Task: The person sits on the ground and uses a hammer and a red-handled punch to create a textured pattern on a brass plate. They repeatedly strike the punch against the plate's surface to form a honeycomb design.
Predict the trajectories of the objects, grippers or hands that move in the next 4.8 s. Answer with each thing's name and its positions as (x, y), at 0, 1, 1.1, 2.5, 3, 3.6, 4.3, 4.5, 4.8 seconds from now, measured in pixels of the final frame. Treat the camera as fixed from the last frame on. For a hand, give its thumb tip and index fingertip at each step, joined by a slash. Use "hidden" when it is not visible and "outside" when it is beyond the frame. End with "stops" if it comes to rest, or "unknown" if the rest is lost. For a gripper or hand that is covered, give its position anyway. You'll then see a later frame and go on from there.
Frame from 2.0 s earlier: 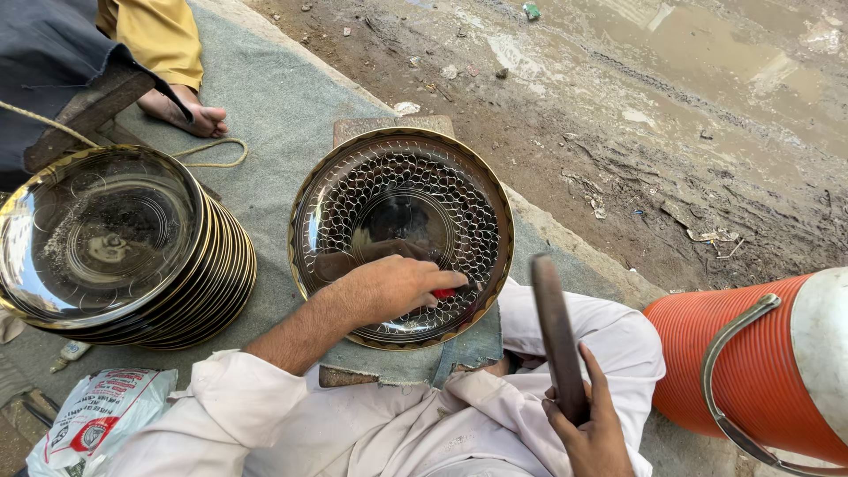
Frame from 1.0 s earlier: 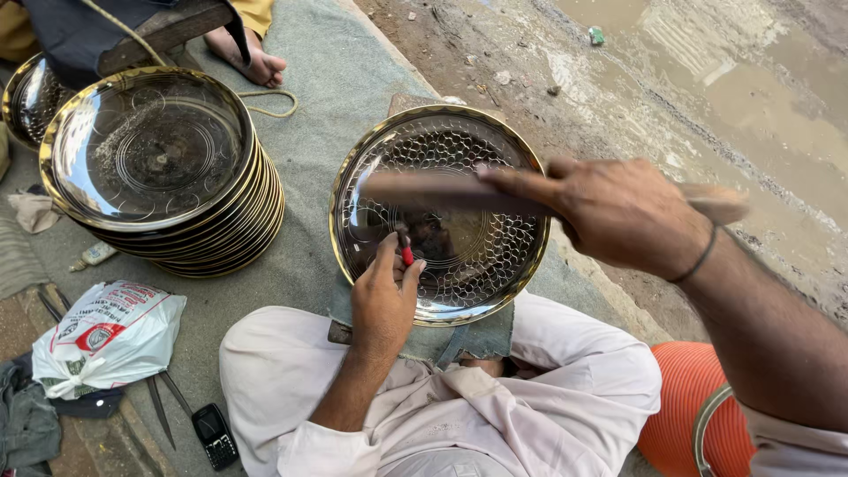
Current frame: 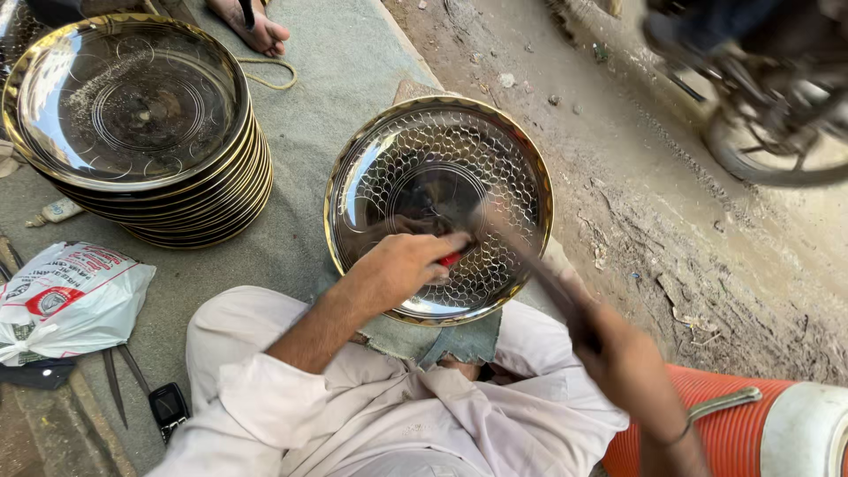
flat wooden mallet stick: (546, 281) (493, 204) (417, 181) (575, 350) (565, 289) (522, 222) (643, 254) (627, 241) (562, 268)
red-handled punch: (452, 258) (391, 259) (392, 258) (449, 283) (435, 261) (372, 263) (450, 242) (449, 242) (457, 245)
left hand: (447, 275)/(464, 237) (411, 266)/(381, 243) (412, 266)/(385, 238) (431, 305)/(475, 279) (432, 285)/(452, 247) (390, 275)/(363, 252) (456, 263)/(456, 214) (457, 265)/(455, 213) (461, 264)/(476, 215)
right hand: (574, 344)/(583, 270) (490, 217)/(426, 184) (485, 213)/(426, 171) (541, 396)/(581, 359) (546, 344)/(573, 292) (497, 221)/(442, 185) (588, 305)/(607, 284) (575, 302)/(603, 277) (567, 331)/(594, 269)

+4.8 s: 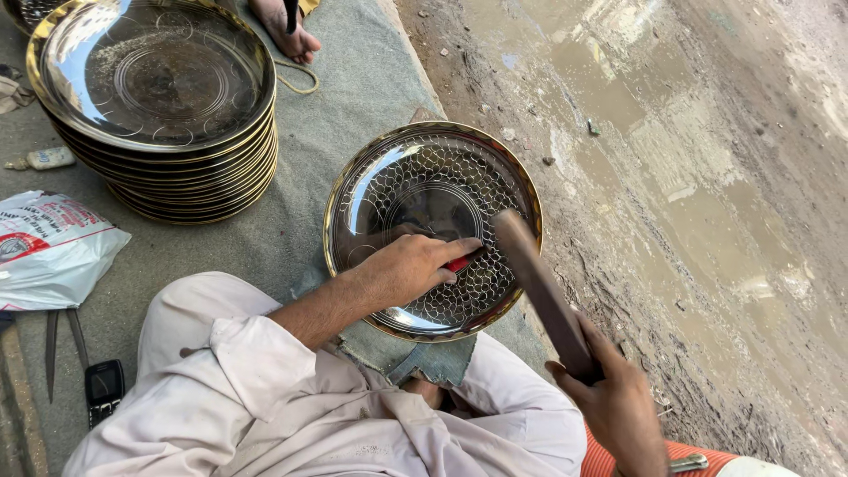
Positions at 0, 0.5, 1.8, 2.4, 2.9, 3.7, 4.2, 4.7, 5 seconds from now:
flat wooden mallet stick: (551, 307) (531, 393) (539, 259) (564, 325) (526, 402) (577, 354) (532, 239) (553, 233) (572, 303)
red-handled punch: (458, 264) (470, 299) (425, 250) (461, 269) (469, 280) (465, 269) (417, 247) (438, 249) (453, 260)
left hand: (458, 282)/(482, 239) (449, 311)/(496, 303) (436, 264)/(425, 227) (449, 287)/(482, 257) (460, 297)/(498, 278) (456, 286)/(488, 256) (427, 261)/(419, 224) (439, 268)/(444, 226) (449, 277)/(474, 239)
right hand: (546, 368)/(580, 314) (510, 436)/(543, 408) (578, 304)/(554, 238) (553, 393)/(587, 327) (496, 442)/(546, 410) (537, 385)/(587, 342) (571, 286)/(541, 219) (567, 301)/(575, 229) (555, 362)/(593, 293)

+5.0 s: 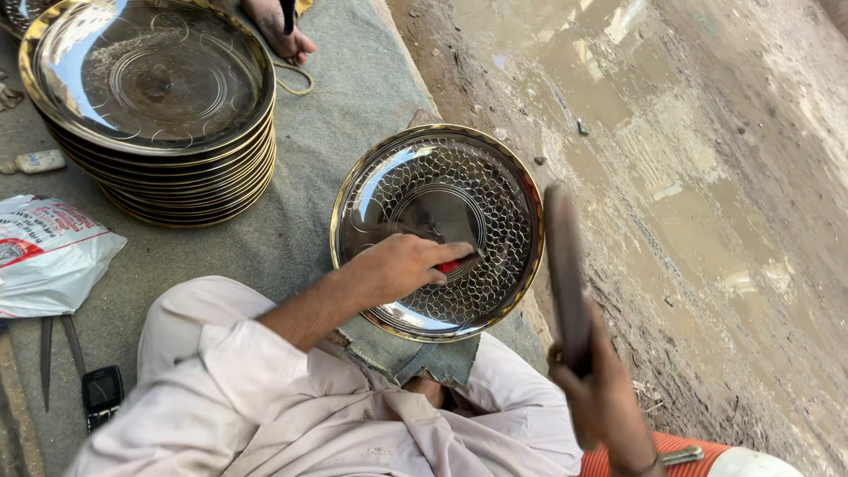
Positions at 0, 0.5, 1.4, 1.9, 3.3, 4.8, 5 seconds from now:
flat wooden mallet stick: (568, 305) (533, 386) (533, 230) (539, 260) (536, 257) (554, 285) (516, 230)
red-handled punch: (450, 265) (454, 278) (421, 242) (413, 247) (404, 247) (428, 256) (400, 249)
left hand: (447, 283)/(471, 244) (444, 295)/(483, 276) (428, 259)/(422, 223) (421, 262)/(413, 226) (414, 260)/(404, 227) (425, 277)/(439, 236) (409, 267)/(400, 228)
right hand: (553, 364)/(588, 295) (509, 438)/(555, 396) (568, 289)/(548, 224) (563, 286)/(537, 219) (565, 282)/(524, 233) (554, 343)/(570, 282) (556, 290)/(531, 230)

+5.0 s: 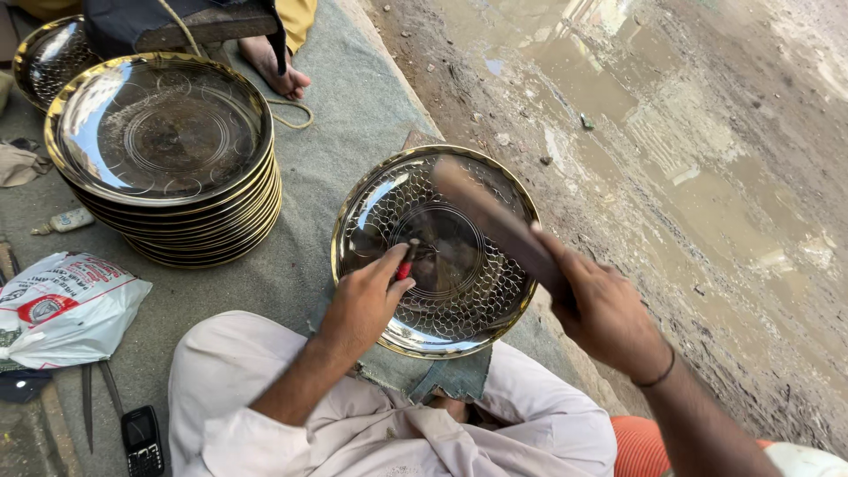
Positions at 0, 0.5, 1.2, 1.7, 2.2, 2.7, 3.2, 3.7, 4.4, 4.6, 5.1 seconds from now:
flat wooden mallet stick: (517, 241) (490, 238) (546, 356) (542, 357) (516, 240) (553, 270) (556, 308) (570, 405) (587, 204) (590, 270) (607, 346)
red-handled punch: (404, 268) (384, 275) (442, 299) (415, 269) (409, 269) (410, 266) (500, 305) (504, 320) (449, 280) (450, 280) (500, 300)
left hand: (414, 284)/(402, 247) (399, 285)/(380, 262) (435, 319)/(460, 290) (422, 284)/(418, 242) (419, 284)/(411, 244) (424, 281)/(412, 245) (499, 319)/(518, 283) (493, 330)/(522, 314) (463, 291)/(446, 261) (464, 292)/(448, 264) (498, 319)/(509, 282)
right hand: (561, 299)/(531, 240) (521, 261)/(473, 205) (532, 424)/(556, 363) (533, 410)/(569, 366) (564, 302)/(528, 239) (523, 319)/(556, 290) (525, 354)/(558, 329) (551, 449)/(583, 418) (592, 286)/(634, 199) (594, 274)/(552, 227) (612, 416)/(631, 333)

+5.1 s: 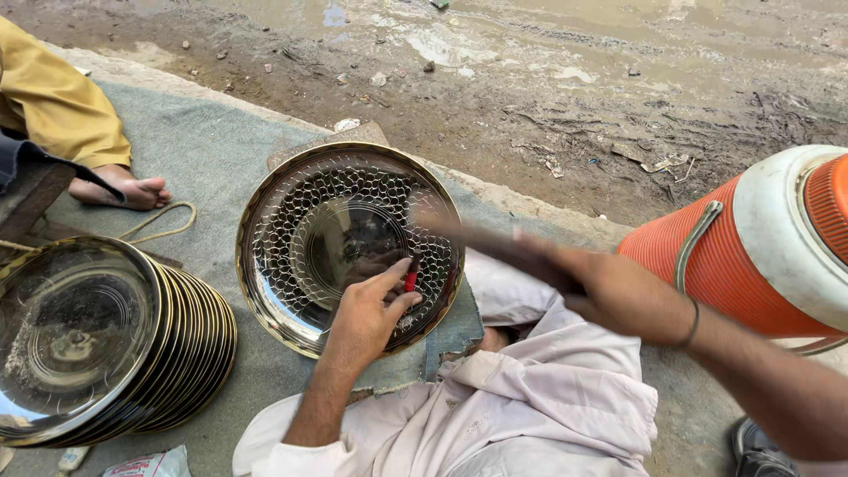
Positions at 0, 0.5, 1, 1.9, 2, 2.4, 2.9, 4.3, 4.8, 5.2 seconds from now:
flat wooden mallet stick: (510, 249) (562, 337) (551, 305) (399, 195) (467, 209) (495, 245) (549, 311) (376, 175) (523, 246) (558, 290)
red-handled punch: (411, 278) (424, 290) (431, 297) (371, 296) (369, 296) (407, 279) (435, 288) (371, 292) (413, 277) (422, 275)
left hand: (420, 297)/(408, 256) (429, 306)/(438, 271) (427, 313)/(442, 279) (389, 298)/(355, 281) (389, 298)/(355, 281) (419, 297)/(402, 260) (437, 307)/(447, 264) (390, 293)/(356, 279) (427, 295)/(410, 256) (426, 292)/(421, 256)
right hand: (561, 300)/(515, 225) (582, 394)/(582, 316) (581, 358)/(575, 290) (440, 226)/(384, 158) (465, 217)/(404, 212) (563, 277)/(495, 219) (579, 377)/(574, 298) (455, 206)/(376, 147) (568, 275)/(507, 219) (582, 349)/(575, 278)

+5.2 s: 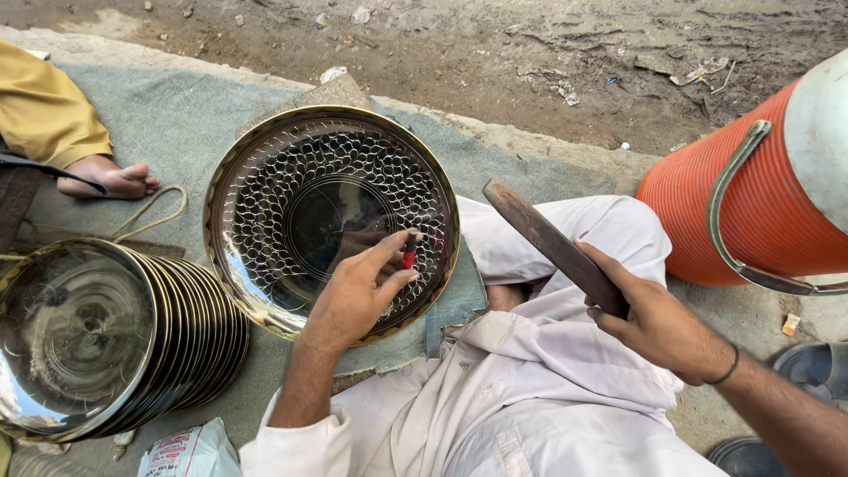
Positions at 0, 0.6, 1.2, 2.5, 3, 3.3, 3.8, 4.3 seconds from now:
flat wooden mallet stick: (563, 254) (544, 258) (484, 152) (548, 246) (390, 142) (447, 132) (427, 124) (517, 156)
red-handled punch: (408, 256) (418, 260) (369, 259) (422, 249) (364, 251) (359, 262) (356, 257) (347, 238)
left hand: (413, 275)/(406, 234) (421, 273)/(424, 238) (388, 264)/(354, 242) (419, 264)/(431, 227) (382, 256)/(350, 232) (378, 258)/(343, 251) (374, 254)/(339, 243) (368, 239)/(340, 212)
right hand: (592, 318)/(581, 239) (579, 297)/(553, 242) (507, 154)/(421, 154) (577, 295)/(563, 234) (475, 178)/(390, 109) (426, 149)/(362, 174) (447, 126)/(356, 154) (573, 222)/(531, 145)

